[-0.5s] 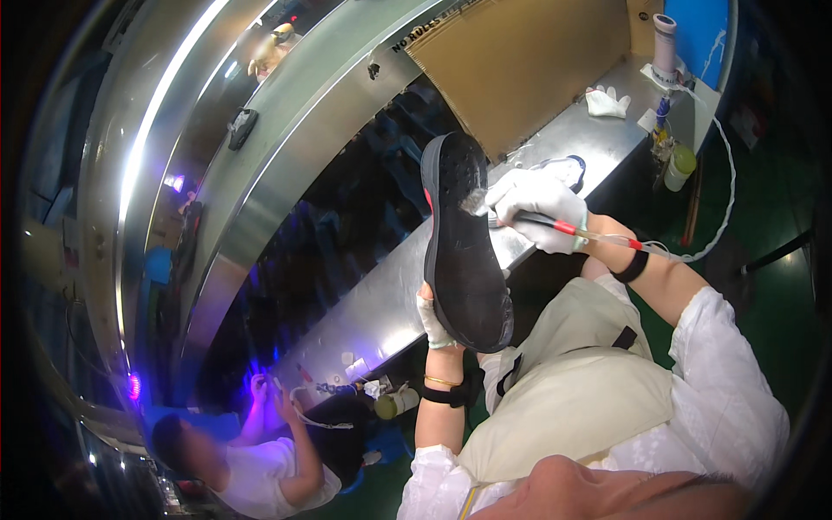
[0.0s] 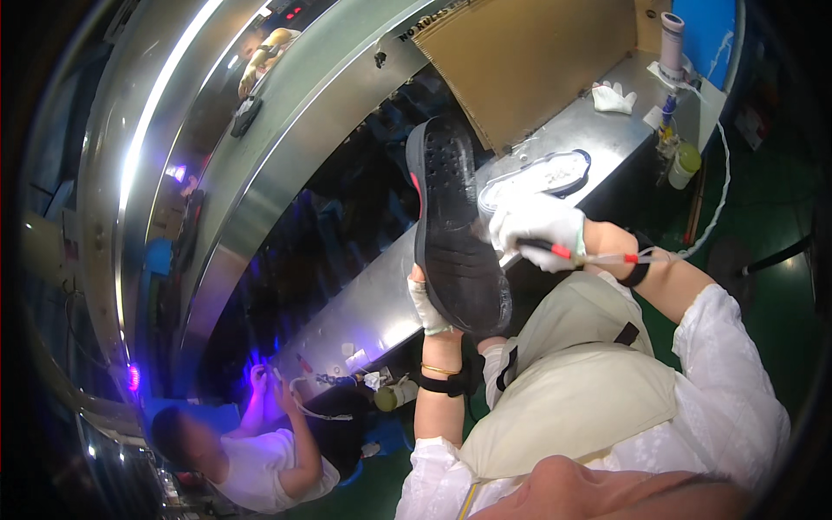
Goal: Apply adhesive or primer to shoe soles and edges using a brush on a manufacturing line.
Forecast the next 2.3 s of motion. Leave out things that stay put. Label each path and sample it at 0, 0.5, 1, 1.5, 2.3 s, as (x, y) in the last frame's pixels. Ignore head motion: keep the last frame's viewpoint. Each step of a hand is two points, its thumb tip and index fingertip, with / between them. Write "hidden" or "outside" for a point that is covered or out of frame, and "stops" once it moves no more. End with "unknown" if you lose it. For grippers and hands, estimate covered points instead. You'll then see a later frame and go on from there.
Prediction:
black shoe sole: (454, 227) (439, 230) (437, 223) (337, 3) outside
glue brush with red tape and hose: (530, 243) (527, 294) (506, 206) (577, 189) (541, 211)
left hand: (408, 267)/(441, 234) (399, 267)/(430, 235) (384, 263)/(433, 226) (288, 39)/(324, 13) (209, 251)/(191, 257)
right hand: (520, 248)/(518, 253) (504, 302)/(501, 300) (504, 210)/(500, 200) (579, 191)/(581, 183) (541, 212)/(540, 204)

